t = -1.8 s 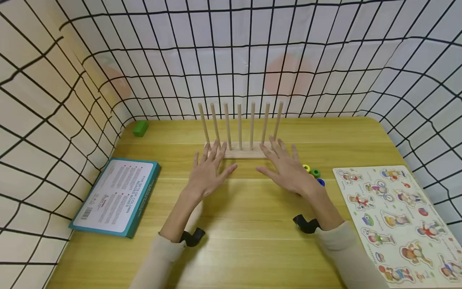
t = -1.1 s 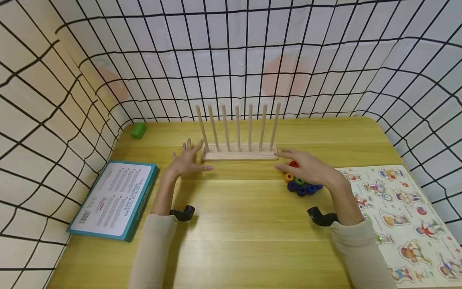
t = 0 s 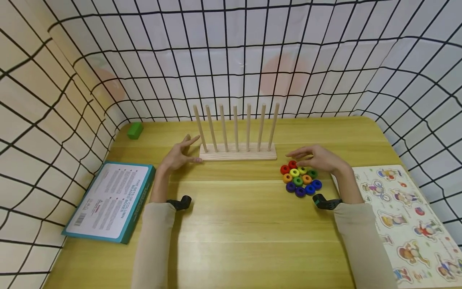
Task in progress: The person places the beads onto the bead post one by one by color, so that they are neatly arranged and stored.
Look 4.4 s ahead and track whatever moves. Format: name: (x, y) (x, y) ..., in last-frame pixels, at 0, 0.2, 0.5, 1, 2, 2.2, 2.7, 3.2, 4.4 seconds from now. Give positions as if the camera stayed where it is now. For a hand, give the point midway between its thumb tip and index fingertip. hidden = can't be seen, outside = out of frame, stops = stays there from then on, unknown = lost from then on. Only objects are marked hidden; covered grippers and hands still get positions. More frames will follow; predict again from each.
red wooden bead: (292, 165) (292, 165) (292, 165) (292, 165) (290, 164) (289, 160) (299, 133) (284, 111) (201, 110)
left hand: (204, 149) (205, 149) (205, 150) (205, 150) (206, 152) (206, 152) (206, 154) (207, 158) (208, 158)
right hand: (294, 160) (295, 161) (295, 162) (294, 164) (291, 164) (291, 159) (303, 132) (287, 111) (203, 110)

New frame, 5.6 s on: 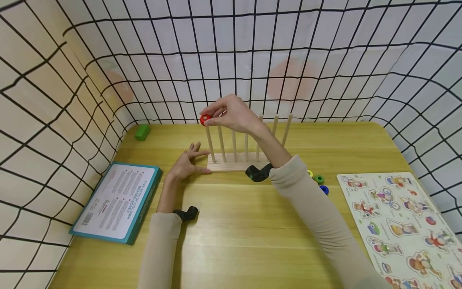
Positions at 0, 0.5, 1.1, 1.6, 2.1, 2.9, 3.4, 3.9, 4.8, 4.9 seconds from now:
red wooden bead: (206, 120) (215, 160) stops
red wooden bead: (291, 174) (291, 174) (291, 174) (291, 174) (291, 174) (289, 175) (289, 171) (275, 163) (215, 116) (211, 111)
right hand: (206, 120) (243, 108) (303, 152) (295, 170) (293, 173) (291, 175) (291, 171) (278, 162) (219, 118) (214, 112)

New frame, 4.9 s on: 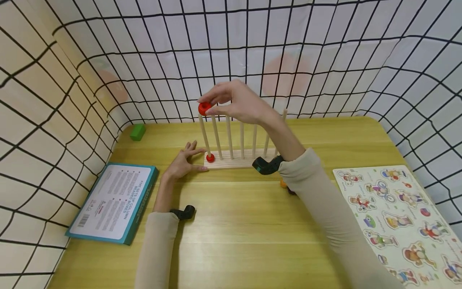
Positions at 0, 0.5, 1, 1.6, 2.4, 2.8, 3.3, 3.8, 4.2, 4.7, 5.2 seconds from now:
red wooden bead: (205, 108) (198, 112) (197, 112) (199, 116) (210, 154) stops
right hand: (208, 110) (200, 111) (198, 111) (201, 116) (226, 101) (286, 111) (296, 157) (298, 170) (296, 173) stops

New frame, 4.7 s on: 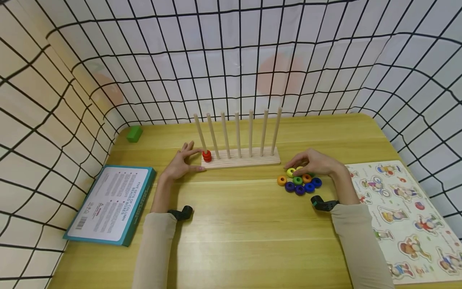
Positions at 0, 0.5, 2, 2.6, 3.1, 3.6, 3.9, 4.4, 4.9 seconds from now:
yellow wooden bead: (291, 172) (289, 170) (232, 122) (207, 109) (208, 110) (208, 113) (210, 115) (218, 158) (218, 158)
right hand: (291, 171) (290, 170) (234, 123) (208, 110) (209, 112) (208, 115) (209, 116) (219, 110) (286, 113)

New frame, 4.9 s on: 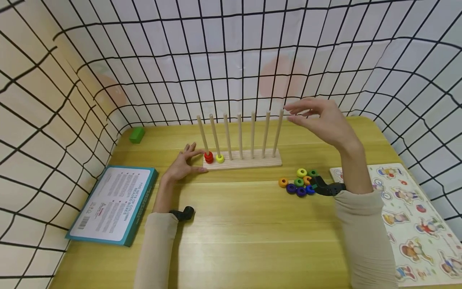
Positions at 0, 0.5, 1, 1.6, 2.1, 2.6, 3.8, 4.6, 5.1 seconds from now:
yellow wooden bead: (302, 173) (302, 173) (301, 172) (298, 172) (297, 173) (296, 172) (292, 163) (224, 112) (210, 112)
right hand: (288, 115) (301, 161) (301, 170) (298, 169) (298, 172) (297, 172) (295, 162) (225, 115) (211, 113)

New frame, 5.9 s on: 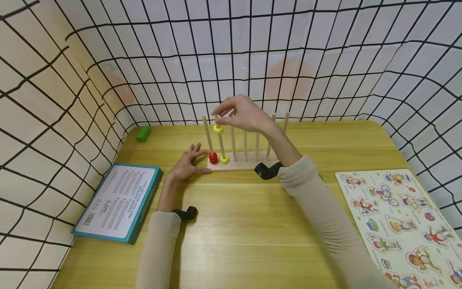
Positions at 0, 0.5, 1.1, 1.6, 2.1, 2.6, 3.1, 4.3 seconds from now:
yellow wooden bead: (218, 128) (224, 155) stops
orange wooden bead: (288, 185) (288, 185) (288, 185) (289, 185) (285, 183) (283, 181) (279, 181) (245, 113)
right hand: (218, 119) (275, 111) (304, 154) (290, 182) (285, 184) (284, 183) (281, 181) (246, 115)

